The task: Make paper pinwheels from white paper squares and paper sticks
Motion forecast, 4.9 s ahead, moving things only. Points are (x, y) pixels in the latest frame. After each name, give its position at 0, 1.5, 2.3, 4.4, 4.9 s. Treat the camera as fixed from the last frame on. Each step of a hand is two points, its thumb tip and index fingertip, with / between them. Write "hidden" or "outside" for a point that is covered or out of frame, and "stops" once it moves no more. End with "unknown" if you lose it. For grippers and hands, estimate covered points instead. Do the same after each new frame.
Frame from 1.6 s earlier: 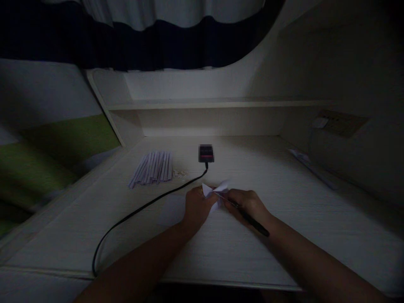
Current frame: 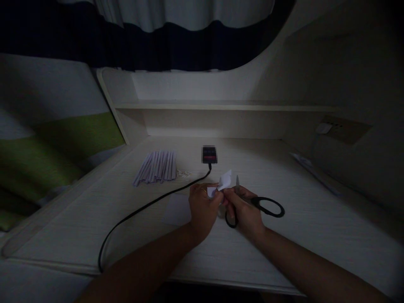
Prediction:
black-handled scissors: (247, 205) (243, 195) (217, 214) (211, 218) (211, 218)
white paper pinwheel head: (221, 185) (196, 172) (180, 168) hidden (168, 166)
left hand: (217, 191)/(220, 189) (196, 173)/(195, 177) (182, 166)/(180, 171) unknown
right hand: (226, 189)/(226, 201) (226, 190)/(226, 194) (220, 209)/(216, 209) (193, 169)/(190, 168) unknown

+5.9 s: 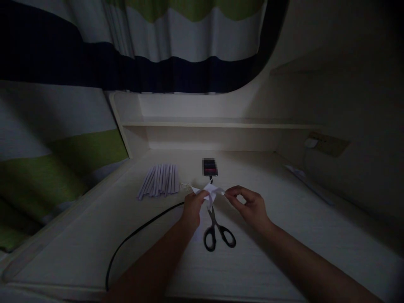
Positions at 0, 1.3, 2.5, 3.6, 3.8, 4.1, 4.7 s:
white paper pinwheel head: (209, 192) (218, 196) stops
left hand: (209, 193)/(209, 194) (218, 196)/(218, 196) (220, 196)/(217, 196) (218, 195)/(217, 195) (217, 195)/(217, 196) (218, 195)/(217, 196) (218, 196)/(219, 198)

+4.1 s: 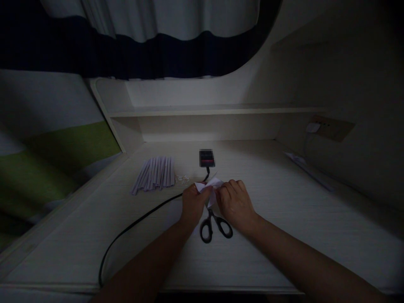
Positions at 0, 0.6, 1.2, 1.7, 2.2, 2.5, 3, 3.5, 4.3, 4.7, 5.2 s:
white paper pinwheel head: (211, 187) (211, 186) (210, 187) (213, 184) (215, 187) (215, 187) (216, 187) (215, 186) (217, 186) stops

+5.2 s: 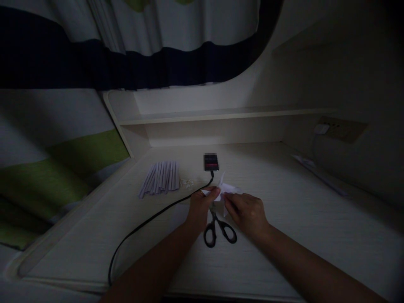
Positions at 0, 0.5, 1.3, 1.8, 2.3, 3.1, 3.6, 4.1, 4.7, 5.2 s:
white paper pinwheel head: (222, 190) (234, 182) (231, 185) (233, 182) (240, 182) (239, 182) (238, 181) (238, 181) (231, 187) (232, 193)
rolled paper stick: hidden hidden (175, 162) (175, 168) (193, 193) (212, 211) (212, 213) (212, 214) (211, 219) (211, 222)
small push pin: hidden hidden hidden hidden hidden (241, 179) (239, 179) (239, 179) (235, 186) (236, 191)
left hand: (218, 189)/(221, 189) (181, 178)/(182, 176) (178, 173)/(178, 172) (186, 172)/(184, 172) (198, 177)/(200, 173) (219, 188)/(227, 191) (222, 190)/(228, 195) (222, 190)/(227, 196) (225, 192)/(228, 195) (224, 193)/(225, 199)
right hand: (226, 200)/(224, 200) (240, 185)/(237, 184) (239, 188)/(235, 189) (240, 182)/(238, 185) (243, 180)/(242, 182) (243, 182)/(243, 184) (242, 182)/(243, 183) (242, 182)/(243, 184) (240, 188)/(237, 187) (241, 196)/(237, 191)

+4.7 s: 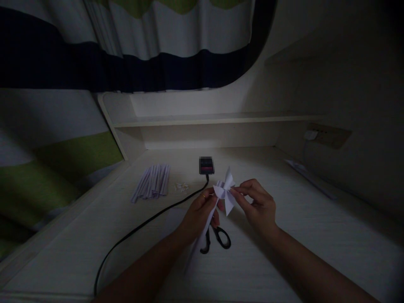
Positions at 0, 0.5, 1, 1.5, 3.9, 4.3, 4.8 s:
white paper pinwheel head: (225, 191) (226, 198) (229, 197) (229, 196) hidden (291, 162) (293, 161)
rolled paper stick: (205, 225) (205, 227) (210, 228) (214, 229) hidden (313, 182) (315, 180)
left hand: (219, 196)/(222, 200) (218, 198)/(219, 204) (221, 198)/(220, 208) (221, 200)/(222, 210) (205, 188)/(202, 185) (205, 189)/(202, 186) (202, 187)/(199, 184)
right hand: (234, 193)/(231, 192) (235, 201)/(230, 196) (235, 203)/(232, 201) (233, 205)/(232, 204) unknown

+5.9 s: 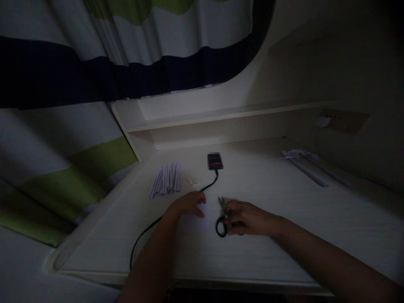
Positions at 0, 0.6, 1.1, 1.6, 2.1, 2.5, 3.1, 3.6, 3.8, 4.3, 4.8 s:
white paper square: (194, 221) (194, 221) (194, 219) (191, 221) (205, 210) (223, 188) (224, 186) (224, 188) (223, 187) (223, 191) (221, 197)
left hand: (202, 219)/(205, 204) (202, 219)/(204, 204) (203, 216)/(205, 203) (204, 206)/(202, 206) (206, 188)/(206, 190) (213, 192)/(218, 186) (212, 189)/(213, 184) (215, 191)/(217, 183) (218, 191)/(219, 184) (223, 193)/(222, 193) (212, 189)/(211, 185)
right hand: (230, 236)/(221, 226) (228, 226)/(223, 221) (205, 238)/(206, 234) (208, 236)/(206, 235) (215, 208)/(220, 212) (231, 192)/(231, 197) (233, 191)/(231, 194) (231, 192)/(235, 200) (230, 193)/(233, 199) (226, 200)/(224, 200) (224, 206)/(229, 207)

